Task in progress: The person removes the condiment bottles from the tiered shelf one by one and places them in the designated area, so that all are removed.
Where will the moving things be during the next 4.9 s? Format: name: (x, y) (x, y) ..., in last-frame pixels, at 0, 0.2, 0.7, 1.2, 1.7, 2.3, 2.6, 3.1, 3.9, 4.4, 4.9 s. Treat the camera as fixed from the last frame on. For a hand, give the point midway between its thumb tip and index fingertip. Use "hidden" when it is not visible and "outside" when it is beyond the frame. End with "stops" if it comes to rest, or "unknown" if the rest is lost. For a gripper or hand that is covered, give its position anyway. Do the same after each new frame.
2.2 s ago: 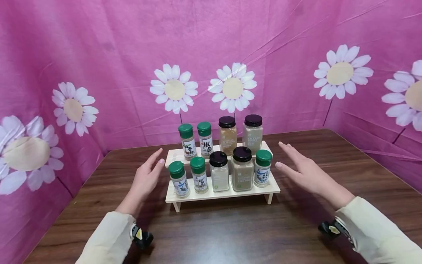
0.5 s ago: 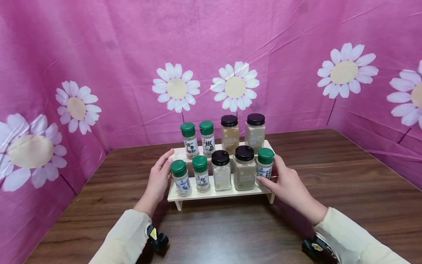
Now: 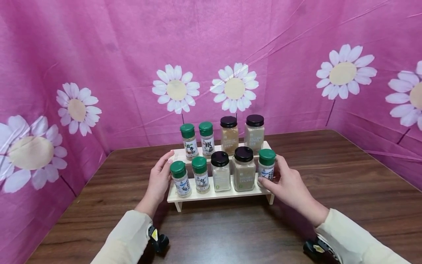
small green-capped spice bottle with blue and white label: (266, 167) (269, 165) (278, 155) (289, 147) (293, 143) (291, 144) (287, 147) (285, 150) stops
right hand: (270, 170) (273, 168) (283, 157) (294, 147) (298, 142) (297, 143) (293, 145) (291, 151) (292, 150) (299, 134) (295, 133)

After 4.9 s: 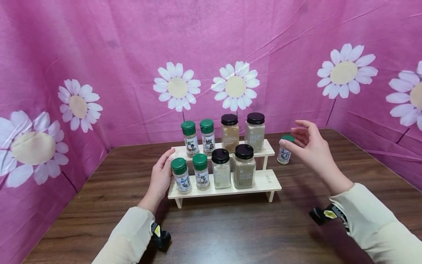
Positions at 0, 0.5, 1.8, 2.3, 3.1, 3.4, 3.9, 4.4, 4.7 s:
black-lidded square jar of brown spice: (244, 166) (244, 166) (244, 167) (244, 166) (247, 164) (251, 161) (262, 155) (280, 146) (296, 140)
right hand: (295, 132) (273, 149) (247, 171) (247, 170) (249, 169) (253, 165) (263, 158) (280, 152) (296, 146)

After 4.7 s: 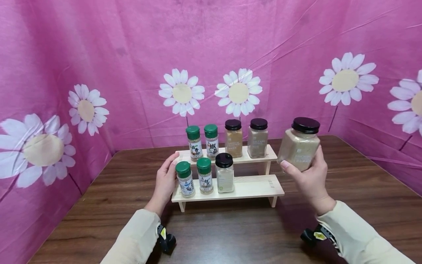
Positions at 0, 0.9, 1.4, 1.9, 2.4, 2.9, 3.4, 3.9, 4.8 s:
black-lidded square jar of brown spice: (299, 145) (314, 144) (315, 147) (311, 151) (309, 153) (308, 153) stops
right hand: (298, 151) (319, 144) (318, 147) (316, 151) (315, 154) (314, 154) (312, 155) (321, 145) (314, 146)

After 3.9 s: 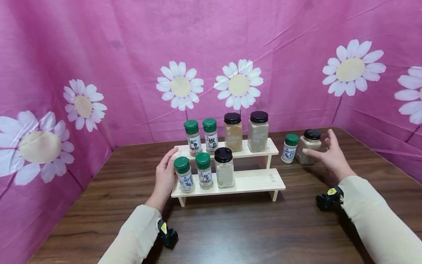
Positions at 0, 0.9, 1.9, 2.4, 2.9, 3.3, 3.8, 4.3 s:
right hand: (324, 138) (316, 140) (252, 160) (236, 169) (230, 172) (229, 172) stops

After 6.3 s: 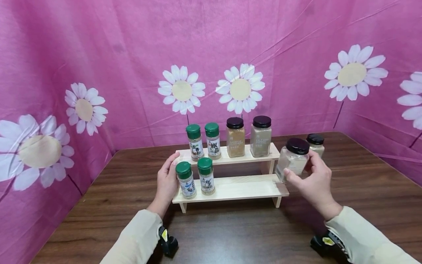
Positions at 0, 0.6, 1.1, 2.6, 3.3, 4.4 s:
black-lidded square jar of pale powder: (292, 161) (319, 157) (338, 155) (339, 152) (332, 152) (333, 152)
right hand: (299, 162) (327, 160) (347, 158) (347, 152) (340, 152) (352, 134)

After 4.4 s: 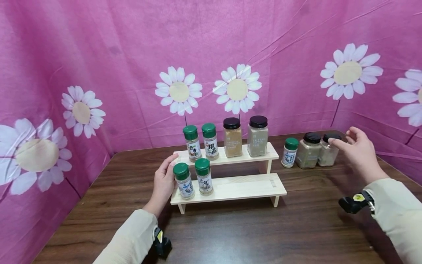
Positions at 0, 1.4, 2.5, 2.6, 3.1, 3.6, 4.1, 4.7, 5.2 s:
right hand: (348, 133) (276, 146) (219, 178) (218, 179) (211, 179) (207, 180) (203, 182) (205, 180) (208, 178)

